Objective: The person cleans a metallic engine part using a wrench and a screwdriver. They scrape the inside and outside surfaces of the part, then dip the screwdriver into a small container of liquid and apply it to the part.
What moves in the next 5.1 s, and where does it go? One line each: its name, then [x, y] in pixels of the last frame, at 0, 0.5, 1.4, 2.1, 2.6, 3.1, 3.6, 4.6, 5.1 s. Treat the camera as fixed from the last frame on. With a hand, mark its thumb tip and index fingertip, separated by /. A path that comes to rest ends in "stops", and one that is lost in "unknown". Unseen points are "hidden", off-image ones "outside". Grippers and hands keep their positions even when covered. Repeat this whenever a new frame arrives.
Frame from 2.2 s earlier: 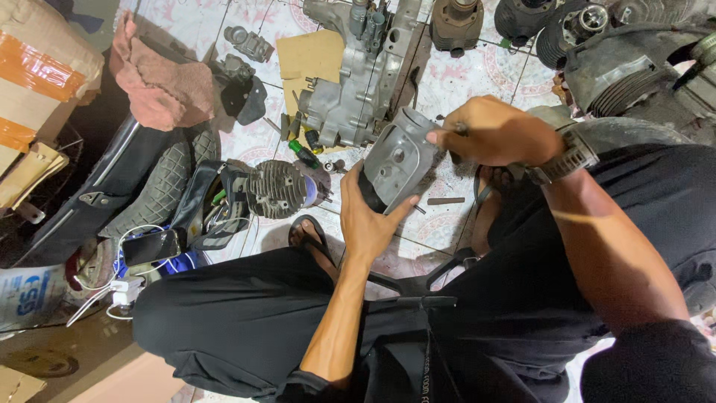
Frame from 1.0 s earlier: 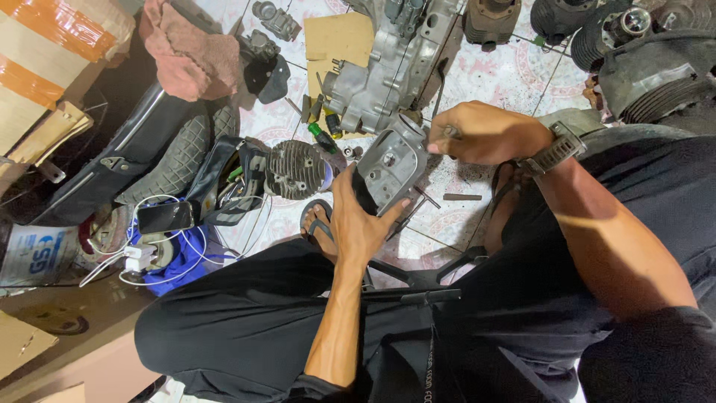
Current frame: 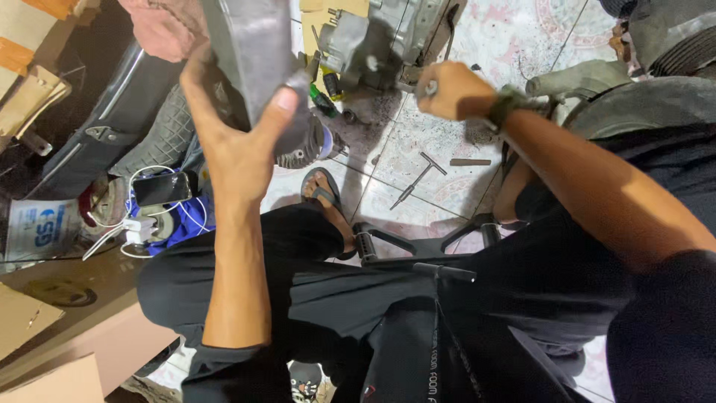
grey cast metal housing: [255, 62] [91, 99] [18, 162] [6, 158] [35, 134] [31, 144] [18, 141] [44, 115] [105, 80]
round finned cylinder head: [300, 146] [300, 146] [274, 142] [222, 72] [245, 76] [260, 92] [257, 83] stops
round clutch with holes: hidden hidden hidden [289, 132] [289, 132] [289, 132] [289, 132] [251, 45] [279, 30]
small silver metal tool: [428, 88] [342, 106] hidden hidden hidden hidden hidden hidden hidden
left hand: [285, 95]/[207, 45] [111, 107]/[62, 102] [50, 167]/[1, 178] [21, 160]/[2, 171] [45, 137]/[60, 166] [53, 145]/[57, 173] [25, 143]/[46, 163] [61, 125]/[64, 142] [117, 84]/[114, 109]
right hand: [421, 103]/[414, 99] [333, 112]/[330, 108] [274, 157]/[275, 119] [228, 68]/[243, 49] [249, 85]/[254, 70] [259, 90]/[262, 87] [241, 106]/[251, 86] [264, 80]/[257, 17] [290, 49]/[282, 9]

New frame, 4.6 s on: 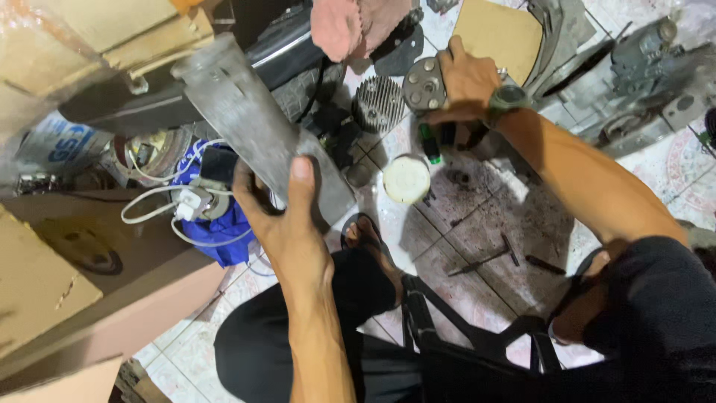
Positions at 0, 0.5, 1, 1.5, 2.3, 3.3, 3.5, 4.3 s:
grey cast metal housing: [263, 129] [318, 94] [361, 92] [352, 104] [361, 148] [525, 238] [522, 225] [391, 201]
round clutch with holes: [426, 85] [425, 62] [421, 73] [429, 69] stops
small silver metal tool: hidden hidden hidden hidden hidden outside [640, 246] hidden
left hand: [299, 165]/[250, 152] [352, 120]/[298, 119] [393, 116]/[331, 108] [380, 134]/[320, 117] [378, 180]/[330, 148] [502, 309]/[476, 207] [506, 297]/[463, 206] [413, 233]/[355, 190]
right hand: [422, 126]/[448, 61] [427, 85]/[439, 42] [426, 89]/[438, 51] [434, 132]/[425, 125] [413, 190]/[415, 180] outside [651, 250]/[626, 230] [424, 214]/[427, 203]

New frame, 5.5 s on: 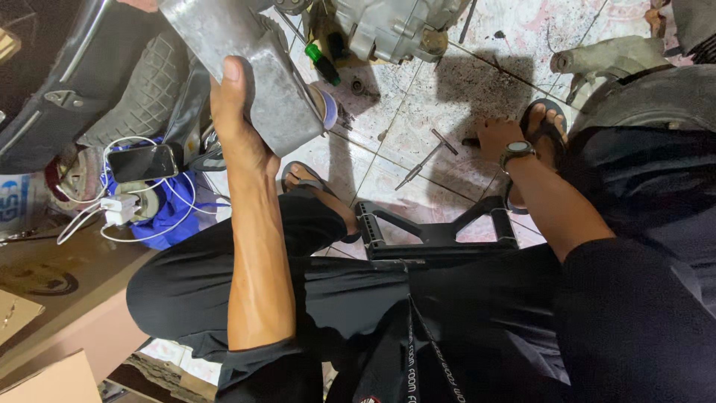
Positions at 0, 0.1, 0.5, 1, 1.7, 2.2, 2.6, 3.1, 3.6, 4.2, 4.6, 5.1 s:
grey cast metal housing: [248, 62] [249, 65] [242, 60] [377, 84] [471, 109] [472, 112] [476, 111] [475, 119] [485, 121] [472, 115] [466, 114] [466, 110]
small silver metal tool: hidden hidden [432, 119] [536, 51] hidden hidden [603, 121] [676, 107] hidden hidden hidden hidden
flat dark abrasive strip: [471, 142] [470, 142] [420, 109] [562, 29] [689, 123] [628, 95] [633, 93] outside [675, 124] [617, 125] [625, 127] [638, 120]
left hand: [232, 68]/[236, 34] [230, 71]/[227, 34] [278, 97]/[198, 56] [402, 159]/[333, 82] [480, 172]/[423, 80] [479, 172]/[425, 87] [482, 177]/[425, 92] [481, 186]/[434, 95] [478, 191]/[448, 91] [468, 176]/[441, 81] [465, 174]/[440, 78] [463, 169]/[436, 75]
right hand: [485, 140]/[479, 121] [480, 143]/[481, 126] [426, 124]/[425, 108] [527, 39]/[529, 15] [574, 114]/[576, 104] [568, 97]/[552, 96] [572, 101]/[564, 104] [620, 99]/[611, 96] [580, 132]/[580, 120] [562, 107]/[552, 105] [571, 115]/[548, 117] [576, 109]/[559, 108]

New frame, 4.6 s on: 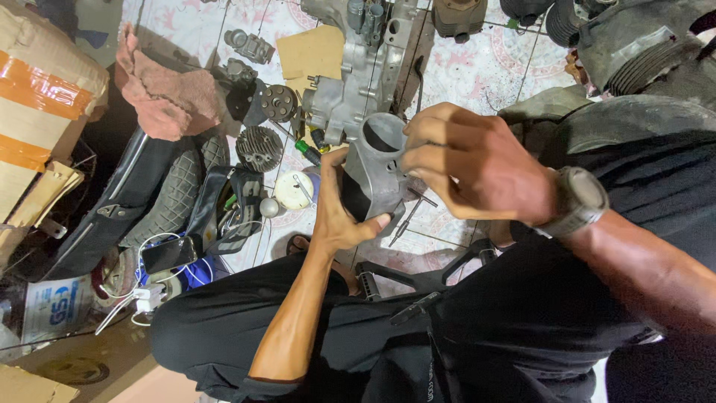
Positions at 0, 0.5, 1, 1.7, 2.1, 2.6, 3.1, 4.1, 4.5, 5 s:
grey cast metal housing: [375, 171] [376, 169] [372, 168] [373, 174] [376, 176] [375, 184] [367, 188] [372, 195] [376, 197] [370, 200]
flat dark abrasive strip: [404, 163] [407, 159] [401, 160] [401, 149] [400, 148] [401, 157] [406, 130] [397, 137] [383, 145] [402, 131]
left hand: [384, 214]/[352, 151] [384, 210]/[351, 149] [378, 213]/[348, 149] [371, 218]/[356, 152] [371, 214]/[362, 152] [362, 215]/[369, 154] [348, 211]/[362, 159] [348, 206]/[379, 165] [361, 207]/[378, 165] [351, 214]/[373, 176]
right hand: [421, 160]/[407, 164] [422, 156]/[410, 158] [426, 159]/[404, 167] [416, 149]/[403, 157] [412, 150]/[404, 151] [403, 155]/[403, 154] [408, 135]/[412, 133] [394, 142]/[402, 141] [386, 148]/[385, 145] [399, 124]/[404, 138]

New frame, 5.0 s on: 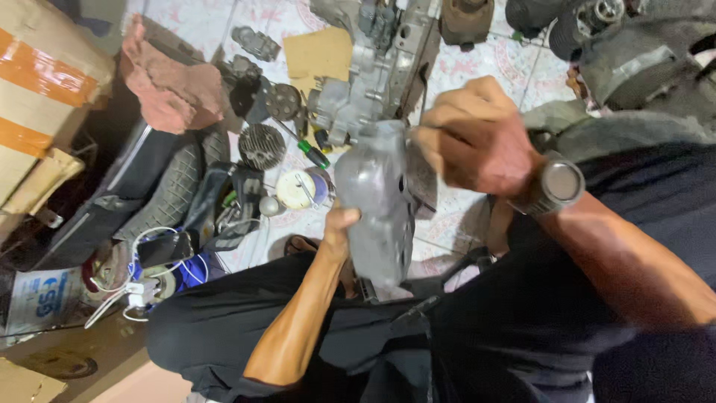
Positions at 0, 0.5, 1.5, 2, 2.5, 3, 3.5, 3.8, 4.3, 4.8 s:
grey cast metal housing: [376, 201] [367, 210] [366, 182] [363, 173] [360, 175] [357, 177] [352, 180] [350, 179] [351, 184] [346, 176]
small silver metal tool: hidden [461, 136] hidden hidden [426, 169] hidden hidden hidden [436, 144] hidden
flat dark abrasive strip: [414, 133] [424, 117] [399, 180] [384, 194] [391, 177] [387, 176] [384, 179] [381, 174] [407, 153] [392, 164]
left hand: [357, 215]/[379, 178] [334, 225]/[376, 169] [346, 202]/[366, 161] [346, 203]/[362, 156] [345, 202]/[356, 153] [335, 200]/[356, 157] [322, 199]/[350, 157] [315, 196]/[348, 155] [311, 190]/[355, 148] [302, 183]/[344, 146]
right hand: [410, 127]/[415, 140] [440, 113]/[431, 121] [410, 182]/[401, 189] [410, 177]/[388, 196] [412, 186]/[394, 183] [402, 169]/[388, 184] [391, 184]/[392, 181] [398, 179]/[388, 178] [424, 160]/[404, 159] [401, 170]/[395, 170]

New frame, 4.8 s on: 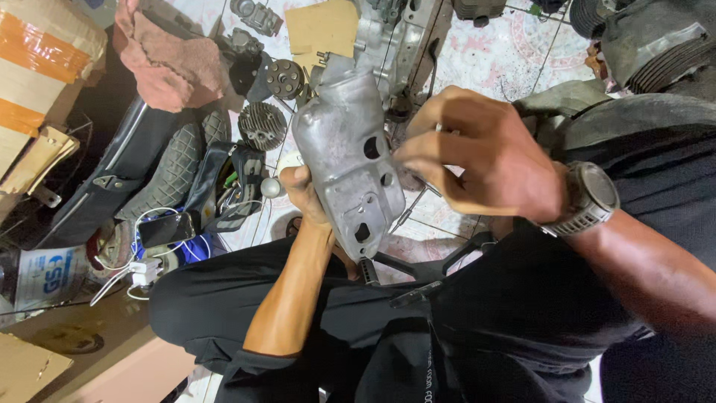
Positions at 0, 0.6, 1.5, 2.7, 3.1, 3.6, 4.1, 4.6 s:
grey cast metal housing: [350, 162] [351, 159] [359, 156] [353, 134] [373, 133] [382, 136] [390, 143] [387, 152]
small silver metal tool: hidden hidden hidden [442, 143] [454, 126] [462, 126] [464, 132] [467, 137]
flat dark abrasive strip: [398, 152] [394, 153] [376, 184] [397, 145] [409, 119] [415, 121] [423, 125] [421, 129]
left hand: [304, 169]/[348, 130] [306, 165]/[356, 123] [327, 159]/[367, 138] [351, 154]/[325, 102] [377, 182]/[340, 108] [406, 186]/[341, 116] [412, 191]/[350, 121] [410, 181]/[351, 126]
right hand: [407, 159]/[402, 159] [404, 151]/[392, 153] [392, 183]/[379, 182] [406, 150]/[402, 143] [421, 120]/[416, 115] [425, 122]/[417, 112] [435, 124]/[422, 121] [425, 123]/[424, 124]

